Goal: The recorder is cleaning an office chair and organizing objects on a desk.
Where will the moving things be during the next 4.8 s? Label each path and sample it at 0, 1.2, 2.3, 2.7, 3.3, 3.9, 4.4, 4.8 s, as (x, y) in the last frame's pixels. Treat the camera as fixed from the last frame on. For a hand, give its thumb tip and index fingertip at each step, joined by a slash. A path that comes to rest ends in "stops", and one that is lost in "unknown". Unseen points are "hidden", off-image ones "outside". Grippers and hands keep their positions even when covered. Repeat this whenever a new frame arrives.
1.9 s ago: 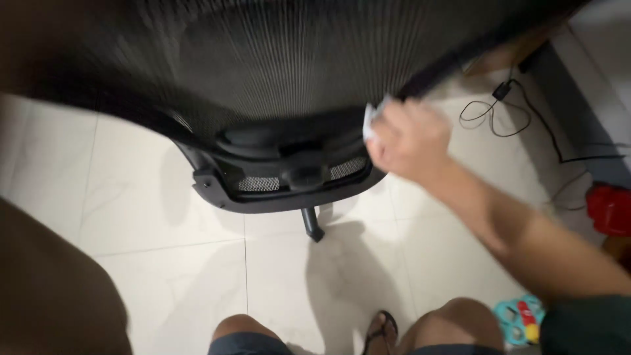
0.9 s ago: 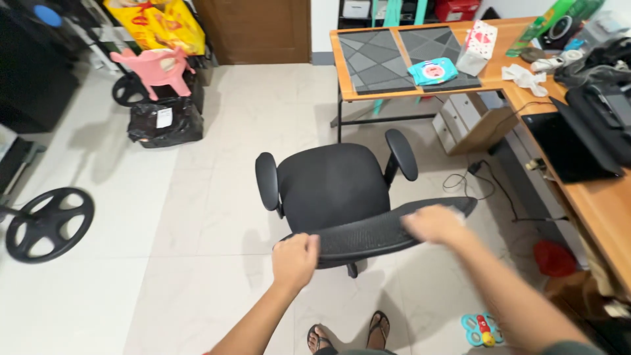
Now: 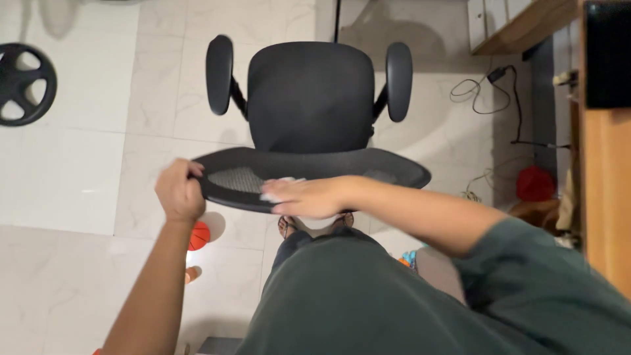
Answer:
black mesh office chair: (311, 133) (267, 120) (224, 89) (230, 97) (232, 112) (246, 98) (229, 81) (233, 86)
crumpled white wet wipe: (281, 189) (267, 161) (206, 148) (158, 71) (182, 47) (278, 152) (261, 141) (245, 132)
left hand: (193, 179)/(197, 173) (175, 108)/(124, 74) (116, 65)/(131, 73) (123, 65)/(133, 80) (161, 86)/(117, 81) (149, 36)/(134, 35) (139, 36)/(130, 42) unknown
right hand: (279, 211)/(266, 191) (278, 182)/(270, 165) (228, 163)/(200, 144) (181, 121)/(162, 88) (180, 56)/(176, 50) (283, 159)/(278, 154) (263, 120)/(253, 127) (245, 92)/(237, 110)

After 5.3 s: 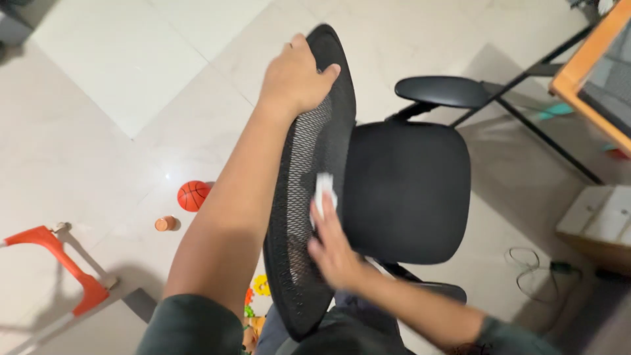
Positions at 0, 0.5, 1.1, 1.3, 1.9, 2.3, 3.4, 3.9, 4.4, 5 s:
black mesh office chair: (360, 187) (350, 210) (338, 237) (335, 242) (348, 222) (341, 211) (358, 182) (345, 213) (341, 271) (326, 235)
crumpled white wet wipe: (324, 192) (259, 136) (298, 56) (287, 60) (340, 229) (349, 75) (290, 118) (301, 260) (363, 226) (259, 235)
left hand: (327, 67)/(294, 42) (256, 159)/(260, 141) (274, 153)/(247, 129) (265, 144)/(248, 125) (282, 144)/(266, 130) (296, 141)/(270, 123) (262, 108)/(271, 123) (262, 113)/(267, 134) (269, 135)/(273, 129) (264, 242)/(268, 243)
right hand: (313, 236)/(316, 200) (259, 159)/(257, 124) (295, 83)/(296, 62) (279, 90)/(282, 64) (335, 243)/(327, 231) (345, 90)/(334, 89) (295, 160)/(294, 132) (316, 279)/(302, 263) (399, 234)/(380, 205) (257, 268)/(278, 208)

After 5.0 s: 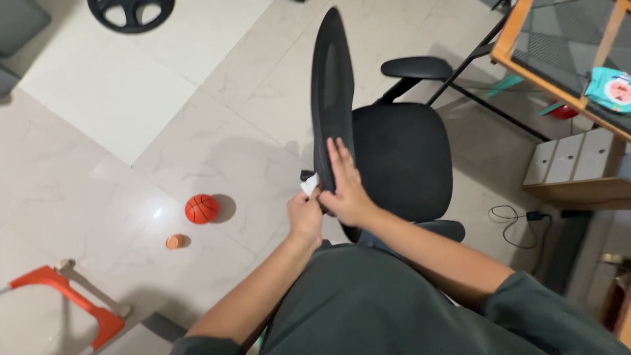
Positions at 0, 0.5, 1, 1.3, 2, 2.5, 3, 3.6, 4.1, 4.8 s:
black mesh office chair: (373, 153) (377, 160) (410, 182) (447, 212) (455, 214) (422, 190) (376, 165) (378, 155) (408, 156) (410, 156)
crumpled white wet wipe: (310, 183) (323, 140) (363, 206) (321, 165) (304, 177) hidden hidden (344, 193) (362, 216) (438, 260)
left hand: (315, 186)/(318, 190) (325, 146)/(327, 137) (377, 215)/(355, 200) (349, 173)/(331, 159) (307, 175)/(309, 168) (300, 154)/(305, 152) (313, 139)/(318, 139) (340, 191)/(340, 189) (352, 166)/(370, 138) (320, 141)/(322, 118)
right hand: (323, 193)/(334, 141) (336, 206)/(343, 152) (392, 257)/(383, 203) (466, 286)/(432, 243) (504, 292)/(469, 257) (473, 286)/(449, 250) (452, 277)/(435, 238) (404, 255)/(402, 213) (367, 220)/(363, 204) (440, 257)/(433, 255)

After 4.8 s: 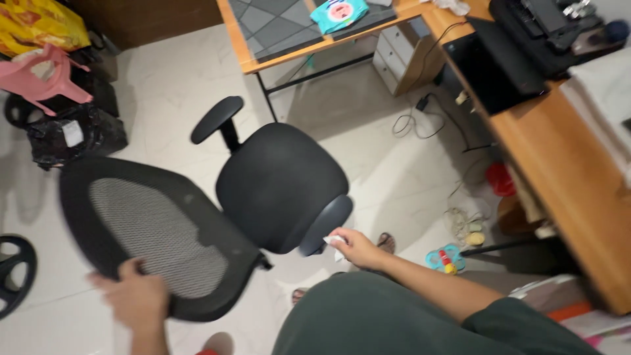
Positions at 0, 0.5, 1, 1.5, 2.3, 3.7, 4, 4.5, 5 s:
black mesh office chair: (242, 202) (235, 217) (232, 192) stops
crumpled white wet wipe: (335, 245) (442, 196) (425, 146) (397, 60) (392, 14) outside outside outside outside
white wipe sheet: (456, 6) (456, 6) (456, 6) (456, 6) outside outside outside outside outside
left hand: (148, 279)/(135, 261) (185, 256)/(153, 261) (380, 158)/(373, 152) (391, 58)/(390, 60) (391, 4)/(393, 5) outside outside outside outside
right hand: (333, 243)/(330, 244) (439, 187)/(432, 194) (421, 145)/(425, 134) (413, 55)/(411, 43) outside outside outside outside outside

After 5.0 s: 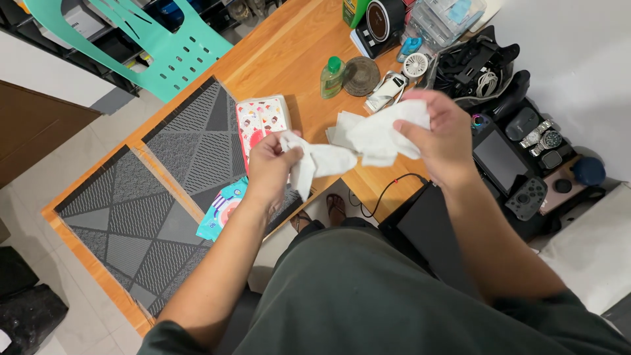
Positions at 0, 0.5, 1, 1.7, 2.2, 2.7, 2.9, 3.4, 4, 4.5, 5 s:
crumpled white wet wipe: (314, 163) (326, 181) (343, 165) (325, 197) (311, 215) (293, 207) (301, 194) (312, 196) (242, 253) (223, 221) (167, 229)
white wipe sheet: (392, 131) (387, 191) (396, 175) (338, 162) (321, 187) (291, 188) (297, 178) (307, 183) (243, 252) (225, 220) (170, 228)
folded white tissue: (344, 130) (344, 130) (344, 130) (344, 130) (344, 130) (351, 145) (347, 149) (314, 191) (243, 252) (226, 220) (171, 227)
white and red patterned tissue pack: (263, 130) (263, 130) (263, 130) (263, 130) (263, 130) (263, 130) (263, 130) (263, 130) (270, 140) stops
teal wet wipes pack: (224, 209) (224, 209) (224, 209) (224, 209) (224, 209) (224, 209) (224, 209) (224, 209) (224, 209) (238, 218) (190, 215)
left hand: (301, 153)/(301, 131) (329, 154)/(324, 132) (333, 169)/(338, 159) (306, 168)/(331, 161) (319, 200)/(329, 192) (297, 191)/(298, 191) (298, 176)/(302, 174) (313, 171)/(311, 161) (247, 253)/(243, 246) (227, 233)/(206, 220) (182, 233)/(184, 221)
right hand: (399, 125)/(408, 100) (352, 165)/(355, 154) (369, 140)/(372, 147) (337, 172)/(338, 155) (328, 170)/(323, 164) (349, 144)/(349, 141) (346, 136)/(339, 141) (319, 185)/(308, 166) (278, 151)/(280, 125) (259, 226)/(255, 224) (197, 243)/(203, 234)

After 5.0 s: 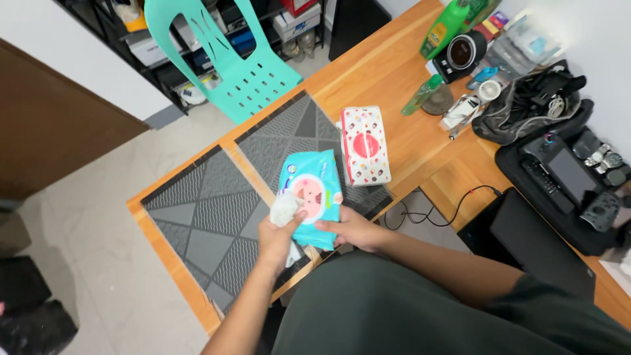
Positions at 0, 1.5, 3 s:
crumpled white wet wipe: (285, 210) (321, 190) (330, 200)
white wipe sheet: (285, 210) (321, 190) (330, 200)
folded white tissue: (285, 210) (341, 137) (341, 151)
teal wet wipes pack: (310, 197) (414, 11) (425, 3)
left hand: (302, 214)/(298, 205) (333, 191)/(329, 189) (336, 201)/(333, 195)
right hand: (320, 222)/(314, 218) (412, 33)/(417, 31) (363, 53)/(359, 35)

